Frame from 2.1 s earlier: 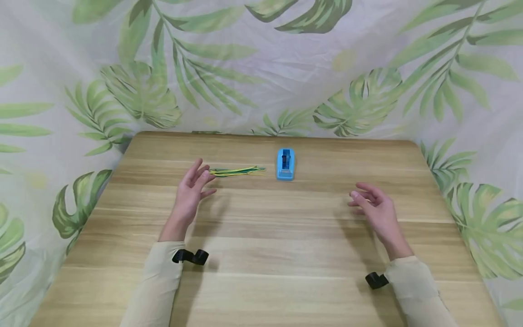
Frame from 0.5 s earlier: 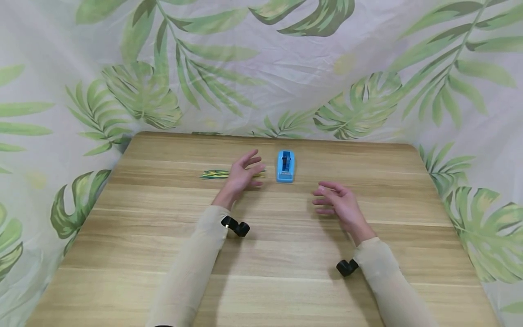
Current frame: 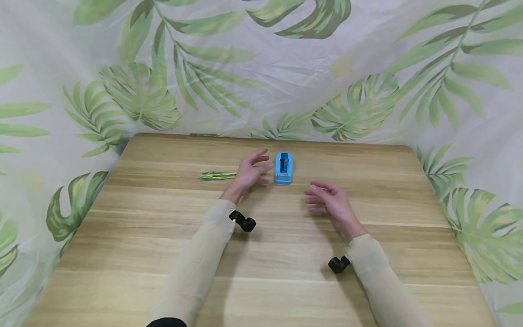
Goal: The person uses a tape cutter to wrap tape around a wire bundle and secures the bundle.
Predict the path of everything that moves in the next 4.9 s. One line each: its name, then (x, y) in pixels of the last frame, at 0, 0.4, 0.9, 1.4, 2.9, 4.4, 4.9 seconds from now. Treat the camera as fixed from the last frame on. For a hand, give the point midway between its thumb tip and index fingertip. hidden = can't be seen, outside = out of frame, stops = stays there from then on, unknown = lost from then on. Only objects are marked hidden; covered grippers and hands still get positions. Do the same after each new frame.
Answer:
right hand: (302, 184) (295, 182) (291, 176) (285, 173) (278, 171) stops

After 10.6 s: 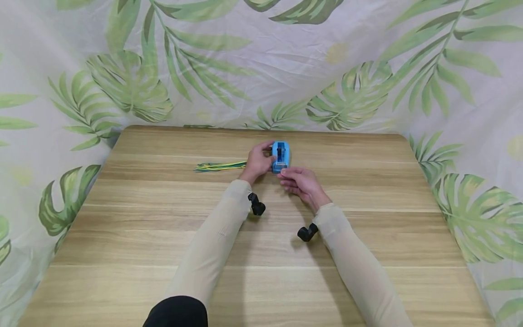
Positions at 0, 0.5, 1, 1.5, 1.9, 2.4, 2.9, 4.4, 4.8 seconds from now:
clear tape strip: (281, 164) (281, 166) (281, 166) (281, 168) (282, 169) (282, 171) (282, 172) stops
right hand: (271, 170) (272, 171) (271, 172) (271, 174) (271, 174) (271, 176) (271, 177) (271, 181) (271, 183)

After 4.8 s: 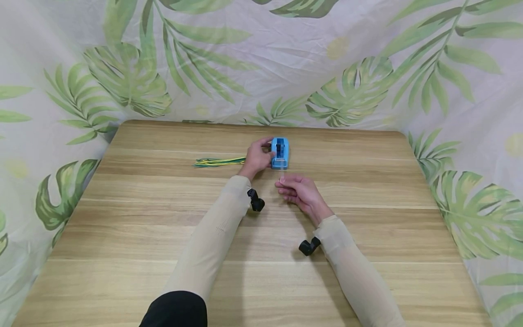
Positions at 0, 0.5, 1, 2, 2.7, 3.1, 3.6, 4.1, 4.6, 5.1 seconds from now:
right hand: (270, 179) (270, 180) (270, 181) (270, 185) (270, 186) (269, 187) stops

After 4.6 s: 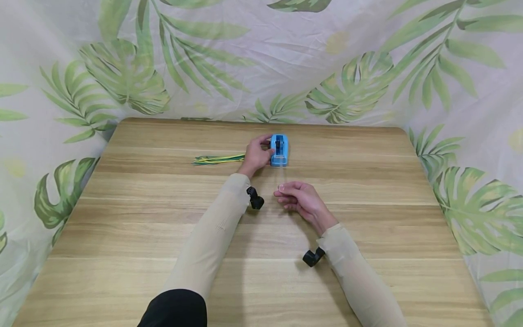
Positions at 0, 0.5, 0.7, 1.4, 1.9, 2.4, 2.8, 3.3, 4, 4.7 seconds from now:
right hand: (269, 187) (269, 188) (270, 188) (271, 191) (270, 192) (270, 195) (270, 196) (271, 199) stops

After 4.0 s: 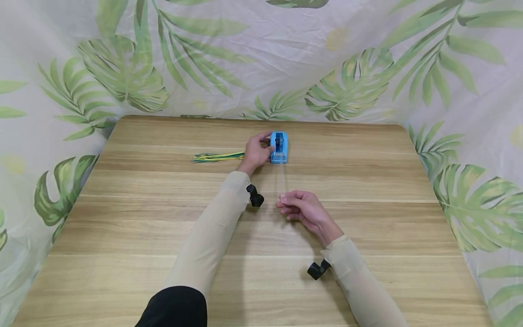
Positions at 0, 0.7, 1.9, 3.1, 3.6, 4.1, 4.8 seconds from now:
left hand: (264, 140) (264, 140) (254, 141) (202, 146) (206, 155) stops

